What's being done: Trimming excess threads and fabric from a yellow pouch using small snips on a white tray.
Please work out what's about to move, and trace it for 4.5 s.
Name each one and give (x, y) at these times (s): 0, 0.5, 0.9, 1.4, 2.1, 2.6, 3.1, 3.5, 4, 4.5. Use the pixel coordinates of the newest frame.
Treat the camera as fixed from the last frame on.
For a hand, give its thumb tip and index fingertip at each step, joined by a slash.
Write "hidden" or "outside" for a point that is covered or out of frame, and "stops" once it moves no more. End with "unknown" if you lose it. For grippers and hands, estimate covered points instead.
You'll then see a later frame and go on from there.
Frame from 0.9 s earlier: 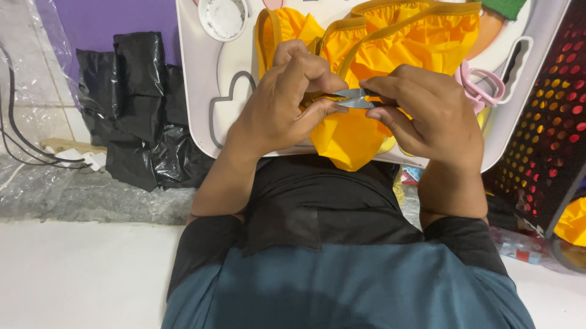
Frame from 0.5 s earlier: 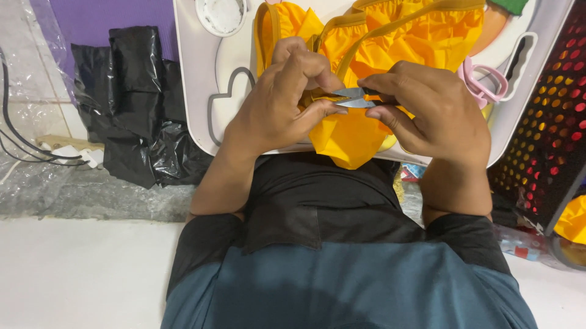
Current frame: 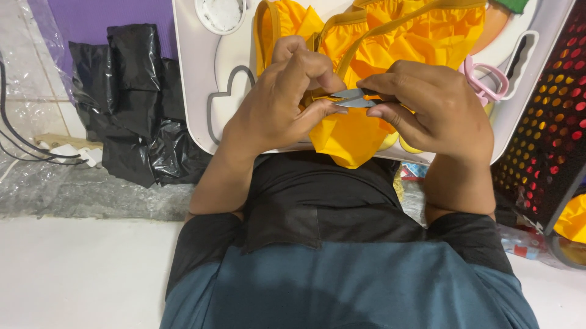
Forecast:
small metal thread snips: (364, 98) (363, 101) (363, 100) (364, 101) (371, 91) (385, 87) (381, 84) (388, 75) (361, 85) (358, 85)
left hand: (334, 99)/(326, 83) (333, 99)/(328, 84) (338, 101)/(328, 83) (334, 99)/(325, 87) (345, 102)/(325, 82) (354, 91)/(341, 71) (353, 83)/(351, 67) (340, 76)/(333, 60) (344, 79)/(336, 69) (344, 79)/(336, 69)
right hand: (373, 109)/(365, 86) (369, 113)/(363, 88) (368, 111)/(364, 90) (371, 112)/(367, 87) (377, 99)/(374, 82) (354, 84)/(366, 75) (354, 76)/(365, 78) (384, 90)/(391, 62) (358, 102)/(362, 74) (354, 99)/(361, 76)

